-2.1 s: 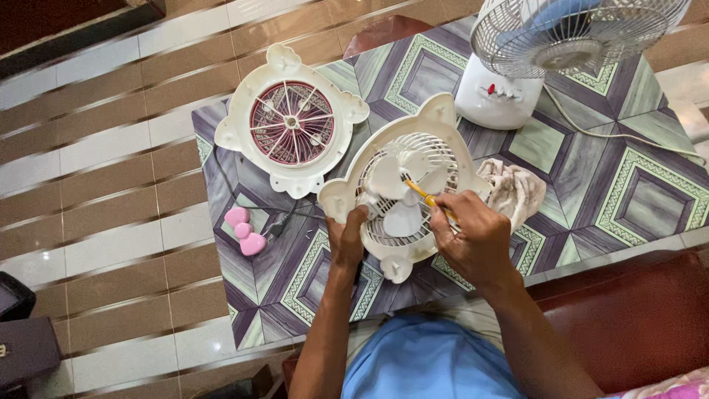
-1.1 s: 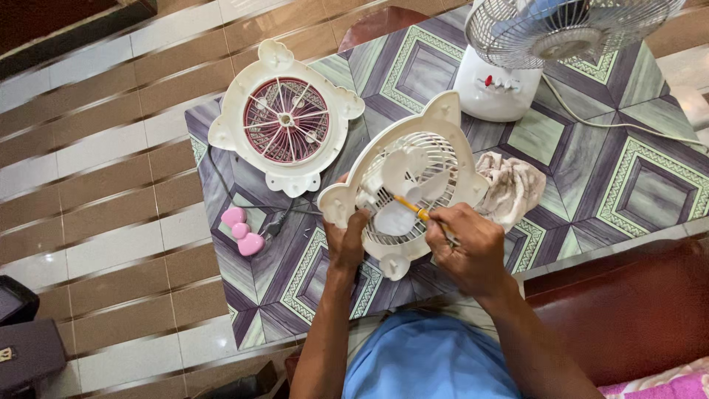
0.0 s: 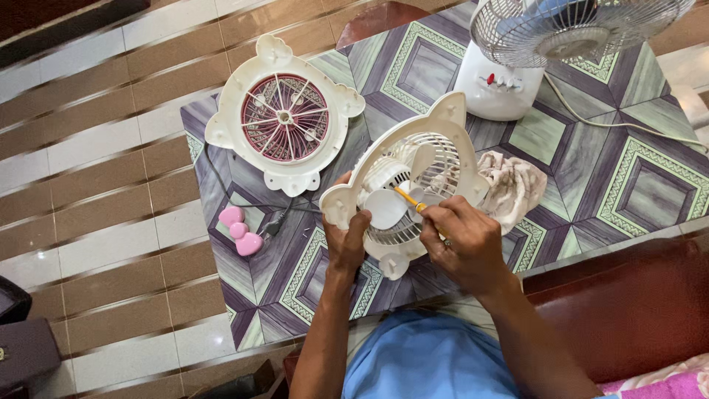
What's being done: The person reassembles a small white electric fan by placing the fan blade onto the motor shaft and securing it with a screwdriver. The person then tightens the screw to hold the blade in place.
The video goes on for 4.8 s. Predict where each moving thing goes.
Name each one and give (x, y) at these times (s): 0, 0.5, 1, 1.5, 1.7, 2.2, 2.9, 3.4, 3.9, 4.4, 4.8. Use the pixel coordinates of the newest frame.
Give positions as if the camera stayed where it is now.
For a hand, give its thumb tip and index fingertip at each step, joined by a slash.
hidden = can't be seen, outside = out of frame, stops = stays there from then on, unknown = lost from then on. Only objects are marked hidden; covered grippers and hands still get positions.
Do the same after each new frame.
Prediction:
white fan housing with blade: (403, 185) (396, 177) (394, 173) (395, 167) (393, 166) (395, 167) (399, 167) stops
yellow screwdriver: (420, 207) (407, 205) (408, 196) stops
left hand: (365, 215)/(350, 177) (356, 216)/(335, 166) (359, 208)/(335, 161) stops
right hand: (426, 221)/(429, 212) (411, 218)/(416, 208) (406, 204)/(413, 199) (408, 204)/(416, 194) (404, 192)/(400, 199) (408, 189)/(407, 195) (408, 201)/(418, 194) (408, 201)/(416, 197) (409, 198)/(418, 193) (408, 195)/(408, 201) (406, 199)/(415, 197)

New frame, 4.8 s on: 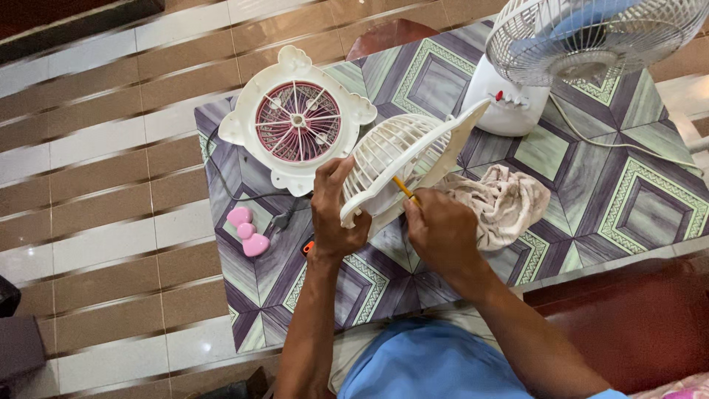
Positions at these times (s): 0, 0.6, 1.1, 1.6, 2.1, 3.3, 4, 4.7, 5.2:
left hand: (360, 206)/(349, 157) (364, 203)/(348, 155) (365, 203)/(349, 155) (360, 203)/(349, 152) (362, 204)/(354, 154) (359, 205)/(352, 152) (360, 208)/(352, 155) (360, 208)/(352, 155) (350, 190)/(348, 153)
right hand: (409, 201)/(417, 199) (416, 194)/(419, 193) (421, 195)/(419, 190) (415, 199)/(423, 192) (416, 208)/(428, 193) (415, 187)/(412, 190) (417, 206)/(420, 194) (416, 200)/(422, 200) (423, 202)/(428, 197)

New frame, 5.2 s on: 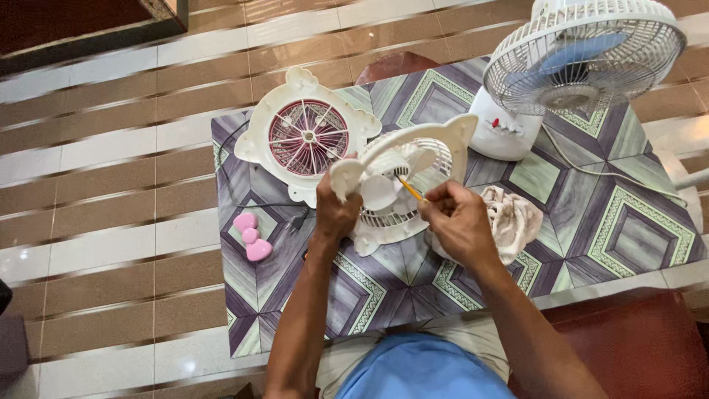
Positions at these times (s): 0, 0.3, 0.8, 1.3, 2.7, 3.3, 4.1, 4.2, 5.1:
white fan housing with blade: (403, 183) (397, 183) (386, 170) (370, 156) (363, 164) (380, 184) stops
yellow screwdriver: (420, 198) (451, 210) (462, 205) (489, 209) hidden (465, 185) (443, 178) (435, 173) (389, 197)
left hand: (354, 193)/(355, 159) (344, 176)/(350, 175) (337, 157)/(344, 155) (311, 158)/(323, 157) (297, 166)/(308, 165) (317, 178)/(329, 187) (333, 183)/(321, 170) (387, 194)/(386, 176) (385, 179)/(390, 178)
right hand: (422, 206)/(427, 202) (453, 215)/(456, 212) (463, 214)/(465, 207) (478, 210)/(480, 205) (416, 205)/(422, 207) (447, 192)/(449, 192) (425, 189)/(429, 181) (414, 189)/(417, 180) (394, 208)/(394, 181)

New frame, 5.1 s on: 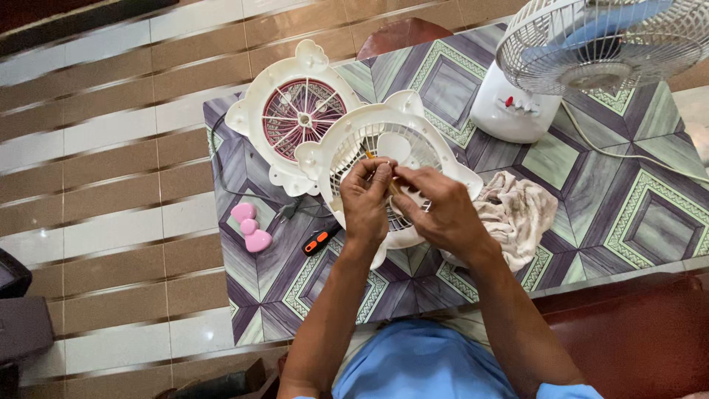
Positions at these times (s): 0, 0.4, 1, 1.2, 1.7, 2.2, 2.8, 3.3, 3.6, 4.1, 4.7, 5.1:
white fan housing with blade: (385, 175) (385, 175) (385, 175) (385, 175) (373, 175) (378, 180) (350, 160) (367, 171) (379, 177) (387, 184) stops
yellow screwdriver: (390, 185) (392, 205) (381, 220) (384, 223) (372, 238) (329, 255) (309, 246) (322, 247) (332, 250) (322, 221) (320, 208) (318, 199)
small metal screw: hidden hidden hidden hidden (421, 138) hidden hidden hidden (471, 159) (440, 171) hidden hidden
left hand: (387, 165)/(392, 163) (400, 173)/(408, 181) (377, 177)/(382, 165) (378, 192)/(376, 164) (370, 199)/(377, 170) (346, 199)/(334, 202) (299, 190)/(297, 187) (313, 195)/(308, 184) (325, 196)/(318, 182) (339, 202)/(331, 193) (346, 206)/(337, 216) (347, 205)/(339, 214)
right hand: (394, 199)/(395, 168) (405, 176)/(404, 171) (429, 157)/(429, 161) (425, 156)/(423, 159) (426, 144)/(426, 136) (431, 162)/(437, 155) (457, 165)/(455, 162) (437, 173)/(439, 167) (482, 156)/(484, 153) (429, 168)/(430, 160) (423, 160)/(426, 155) (420, 166)/(423, 153)

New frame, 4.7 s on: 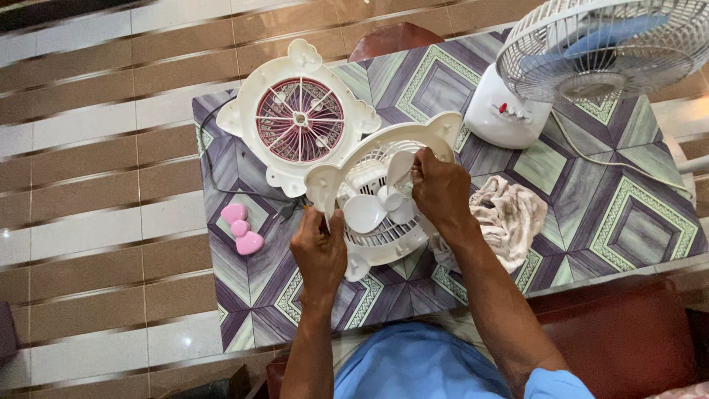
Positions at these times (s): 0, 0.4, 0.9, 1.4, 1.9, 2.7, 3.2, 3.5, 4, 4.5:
white fan housing with blade: (383, 195) (383, 197) (383, 197) (383, 195) (379, 192) (386, 170) (386, 170) (379, 171) stops
yellow screwdriver: (312, 214) (311, 205) hidden hidden hidden (349, 235) (455, 171) (438, 171) stops
left hand: (340, 212)/(330, 222) (341, 211)/(332, 220) (341, 210)/(332, 221) (339, 208)/(329, 219) (333, 200)/(326, 207) (320, 206)/(322, 196) (417, 233)/(403, 208) (424, 247)/(414, 237) (420, 249)/(413, 242) (420, 248)/(413, 243)
right hand: (415, 165)/(418, 160) (411, 171)/(415, 158) (408, 173)/(410, 152) (405, 175)/(411, 173) (415, 169)/(417, 169) (364, 261)/(369, 232) (459, 174)/(465, 167) (438, 171)/(447, 165) stops

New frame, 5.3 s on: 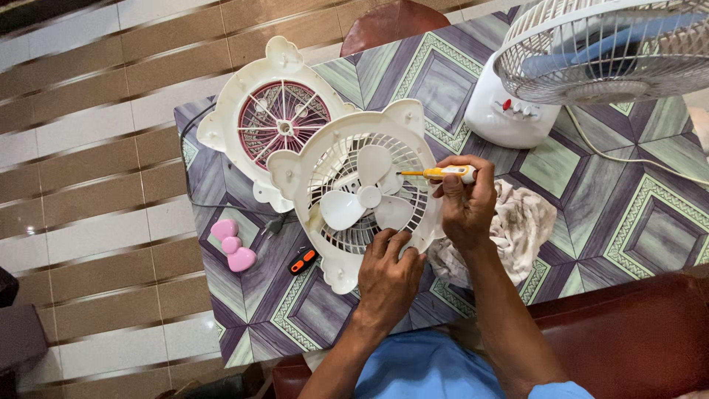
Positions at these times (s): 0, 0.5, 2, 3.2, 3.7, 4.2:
left hand: (424, 257)/(415, 252) (425, 256)/(415, 251) (425, 250)/(415, 240) (414, 212)/(405, 203) (405, 211)/(399, 186) (406, 208)/(397, 184)

